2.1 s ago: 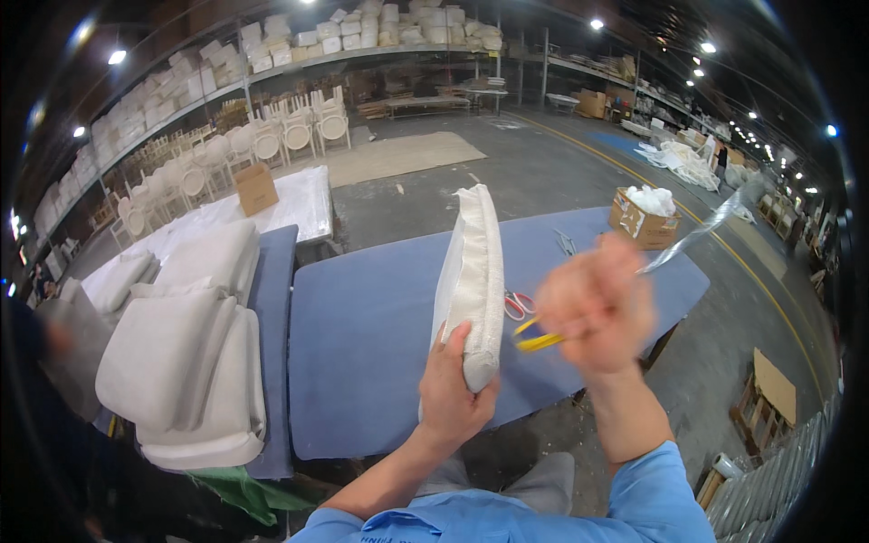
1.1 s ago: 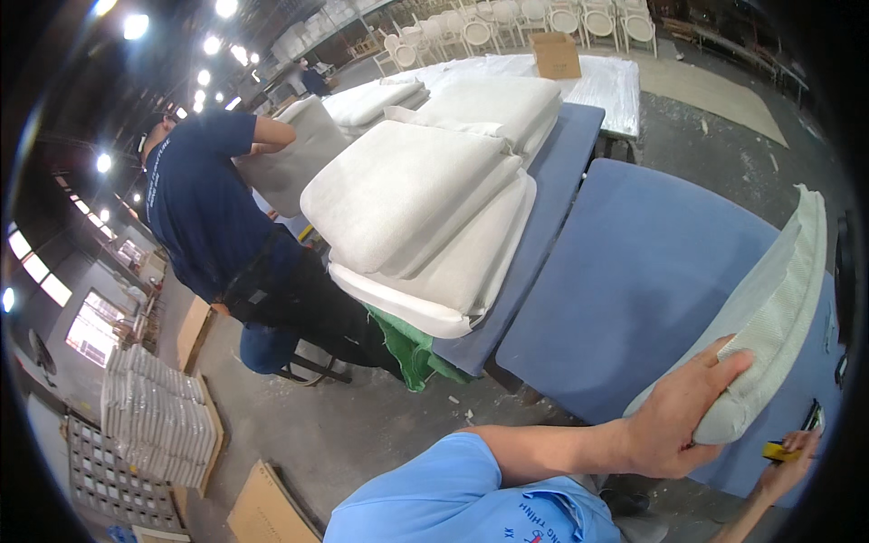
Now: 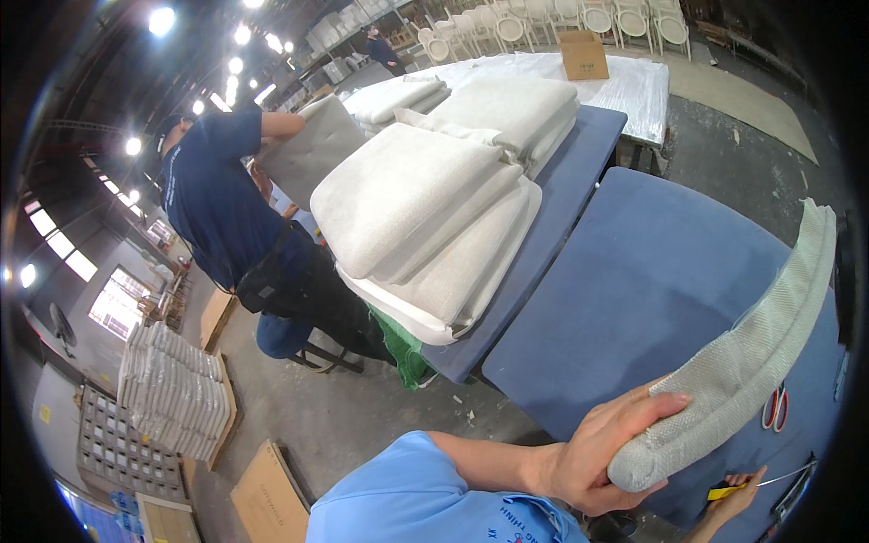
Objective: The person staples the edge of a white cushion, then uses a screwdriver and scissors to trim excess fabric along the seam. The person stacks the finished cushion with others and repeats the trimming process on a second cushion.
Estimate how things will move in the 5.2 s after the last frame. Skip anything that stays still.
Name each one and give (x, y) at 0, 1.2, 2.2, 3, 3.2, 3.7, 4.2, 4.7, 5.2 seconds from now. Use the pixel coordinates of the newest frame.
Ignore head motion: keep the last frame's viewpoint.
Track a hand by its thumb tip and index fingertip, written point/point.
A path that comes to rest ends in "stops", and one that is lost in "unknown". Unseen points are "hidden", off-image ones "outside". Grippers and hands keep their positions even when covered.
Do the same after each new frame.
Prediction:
white fabric cushion: (747, 356) (754, 364) (755, 365) (754, 377) (748, 364) (748, 361) (746, 359) (748, 354) (769, 402)
left hand: (653, 480)/(678, 392) (661, 479)/(688, 391) (661, 473)/(688, 390) (661, 477)/(692, 398) (659, 469)/(686, 388) (659, 475)/(685, 388) (659, 474)/(683, 384) (651, 464)/(670, 380) (683, 479)/(710, 412)

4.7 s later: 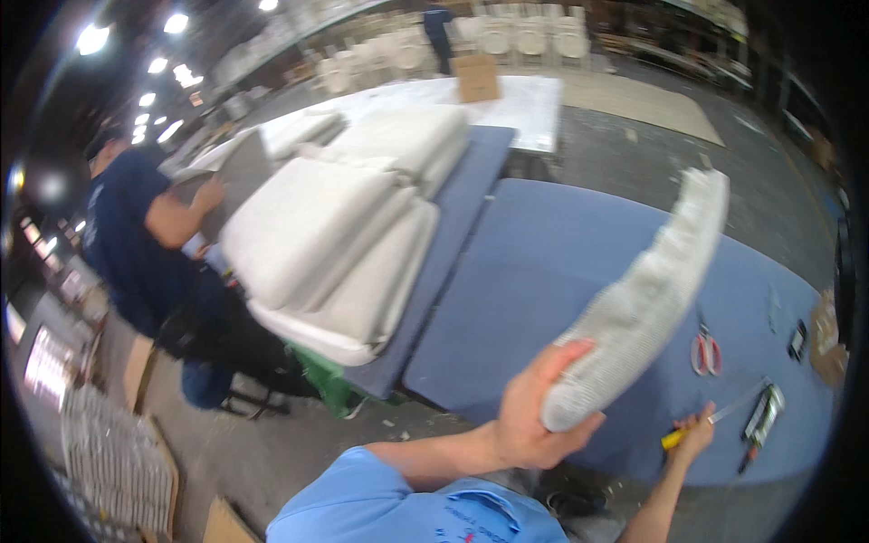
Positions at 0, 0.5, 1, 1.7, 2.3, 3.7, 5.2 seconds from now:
white fabric cushion: (649, 301) (681, 330) (696, 382) (693, 372) (684, 356) (677, 352) (676, 338)
long yellow-handled screwdriver: (706, 419) (702, 423) hidden hidden hidden (793, 431) hidden
left hand: (589, 415)/(580, 339) (624, 418)/(626, 353) (656, 448)/(671, 399) (653, 437)/(664, 391) (638, 423)/(640, 369) (632, 425)/(634, 371) (599, 351)/(600, 278)

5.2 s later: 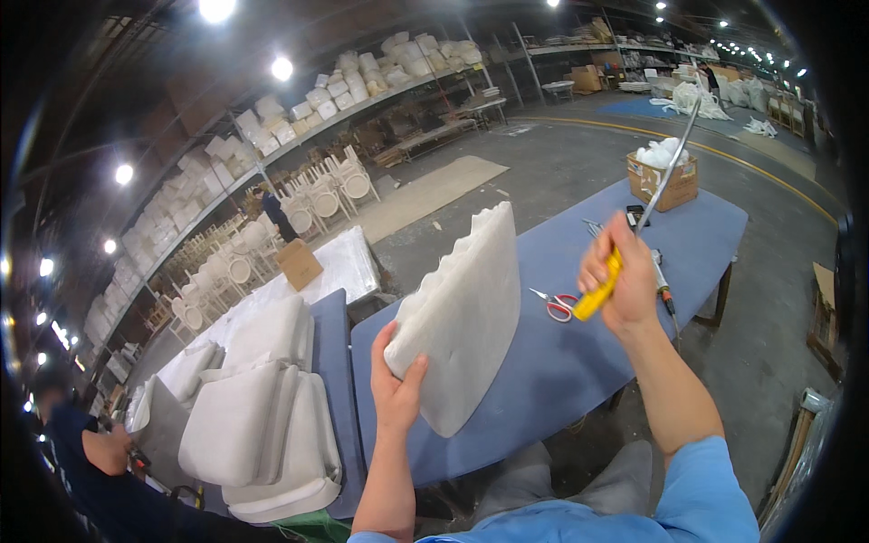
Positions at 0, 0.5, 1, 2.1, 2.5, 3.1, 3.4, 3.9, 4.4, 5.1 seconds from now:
white fabric cushion: (464, 315) (456, 313) (442, 344) (450, 320) (452, 314) (447, 329) (451, 330) (453, 304) (461, 301) (436, 325)
long yellow-handled screwdriver: (635, 233) (605, 283) (410, 176) (350, 287) (353, 285) (418, 184) (392, 208) (372, 277) (367, 289) (464, 254)
left hand: (425, 357)/(398, 327) (401, 348)/(387, 339) (423, 354)/(399, 340) (425, 354)/(405, 346) (419, 356)/(400, 344) (415, 359)/(395, 346) (425, 364)/(401, 349) (416, 360)/(395, 347) (429, 361)/(405, 349) (384, 347)/(402, 334)
right hand: (621, 216)/(610, 254) (592, 273)/(586, 298) (399, 145)/(380, 212) (306, 291)/(332, 318) (322, 299)/(342, 322) (375, 197)/(384, 229) (356, 216)/(371, 253) (338, 284)/(354, 310) (335, 283)/(350, 309) (441, 260)/(443, 278)

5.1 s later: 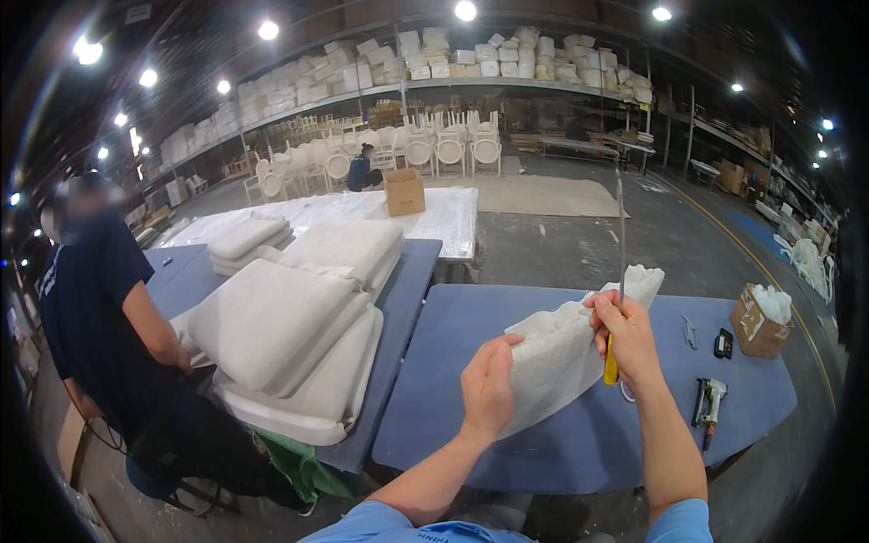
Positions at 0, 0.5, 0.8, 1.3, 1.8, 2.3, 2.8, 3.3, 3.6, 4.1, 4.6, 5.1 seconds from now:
white fabric cushion: (559, 353) (553, 356) (550, 366) (576, 336) (555, 359) (559, 342) (574, 337) (584, 332) (587, 327) (584, 343) (578, 354) (584, 355)
long yellow-handled screwdriver: (621, 301) (619, 293) (598, 215) (474, 288) (569, 214) (664, 345) (653, 423) (663, 407) stops
red and white scissors: (626, 388) (626, 388) (626, 388) (626, 388) (626, 388) (626, 388) (626, 388) (628, 375) (626, 383) (616, 444) (656, 433) (621, 454)
left hand: (501, 346)/(520, 340) (529, 359)/(513, 323) (533, 362)/(519, 331) (528, 360)/(516, 335) (530, 363)/(520, 337) (520, 345)/(506, 314) (512, 351)/(511, 337) (519, 363)/(519, 346) (544, 359)/(542, 341) (546, 365)/(539, 347) (551, 372)/(547, 347) (551, 374)/(548, 347)
right hand: (600, 295)/(588, 311) (602, 269)/(583, 291) (582, 186)/(540, 240) (486, 236)/(481, 281) (506, 221)/(512, 252) (651, 330)/(650, 348) (651, 437)/(659, 418) (629, 391)/(634, 381) (624, 403)/(635, 388) (607, 459)/(615, 437) (631, 455)/(656, 416) (611, 471)/(629, 433)

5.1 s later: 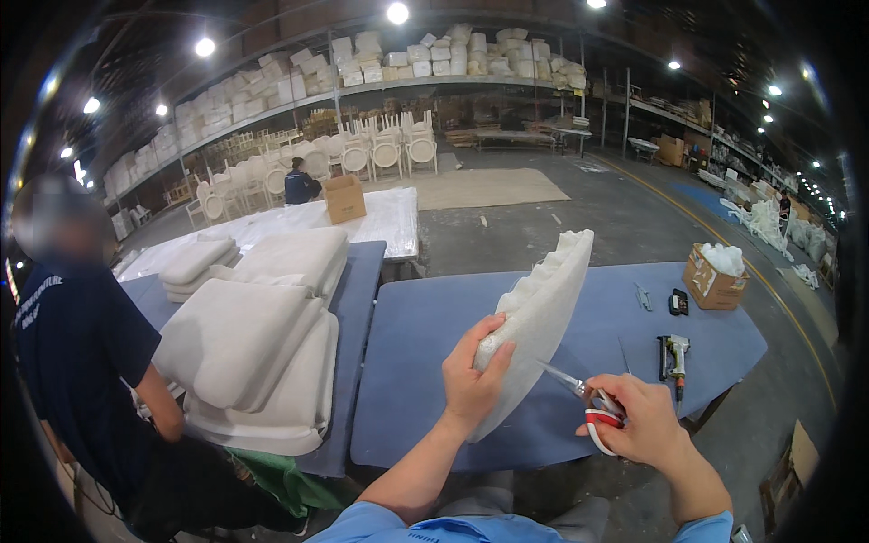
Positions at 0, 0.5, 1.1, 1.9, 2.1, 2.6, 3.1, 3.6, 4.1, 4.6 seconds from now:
white fabric cushion: (536, 323) (540, 316) (542, 311) (543, 309) (543, 310) (545, 307) (546, 307) stops
red and white scissors: (584, 394) (562, 369) (559, 362) (556, 360) (556, 361) (563, 358) (551, 362) (550, 364) (550, 364) (567, 350)
left hand: (507, 345)/(500, 321) (514, 354)/(508, 326) (516, 360)/(511, 327) (520, 361)/(513, 329) (521, 363)/(514, 329) (522, 359)/(514, 328) (524, 366)/(513, 329) (522, 371)/(497, 317) (525, 370)/(497, 318) (530, 366)/(495, 320)
right hand: (585, 427)/(594, 387) (583, 396)/(581, 364) (587, 385)/(580, 358) (583, 379)/(576, 353) (585, 379)/(578, 354) (575, 397)/(579, 358) (566, 399)/(573, 360) (566, 402)/(571, 361) (562, 400)/(566, 360) (569, 392)/(582, 347)

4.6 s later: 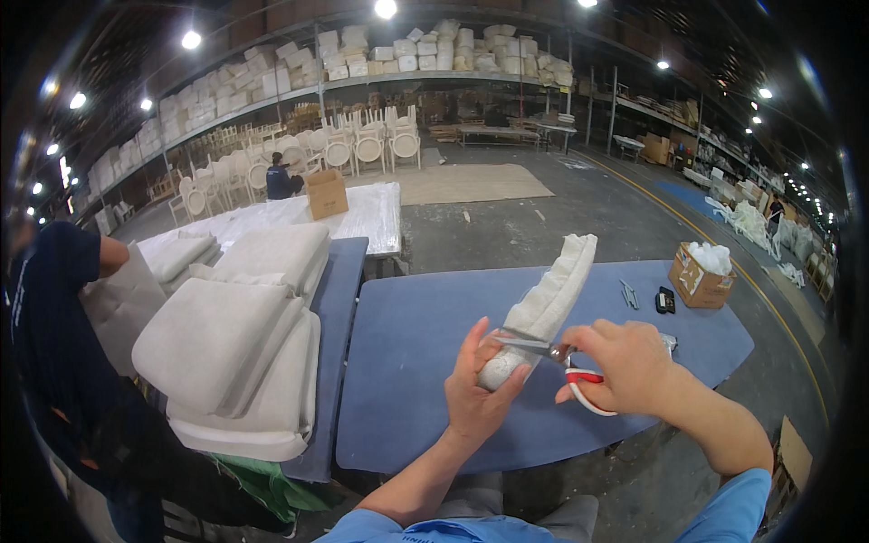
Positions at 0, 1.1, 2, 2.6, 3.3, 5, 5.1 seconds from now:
white fabric cushion: (542, 310) (515, 322) (517, 333) (542, 292) (577, 260) (517, 273) (525, 270)
long yellow-handled screwdriver: hidden (616, 376) (616, 376) (616, 376) (616, 376) (641, 209) (639, 203)
red and white scissors: (559, 354) (586, 384) stops
left hand: (519, 369)/(482, 322) (478, 376)/(452, 346) (412, 371)/(401, 338) (445, 287)/(413, 253) (597, 280)/(597, 262) (578, 274)/(568, 238) (548, 278)/(537, 237)
right hand: (561, 397)/(574, 350) (543, 429)/(551, 411) (612, 310)/(596, 297) (609, 295)/(594, 289) (603, 371)/(610, 372) (629, 214)/(628, 204) (628, 213)/(625, 204)

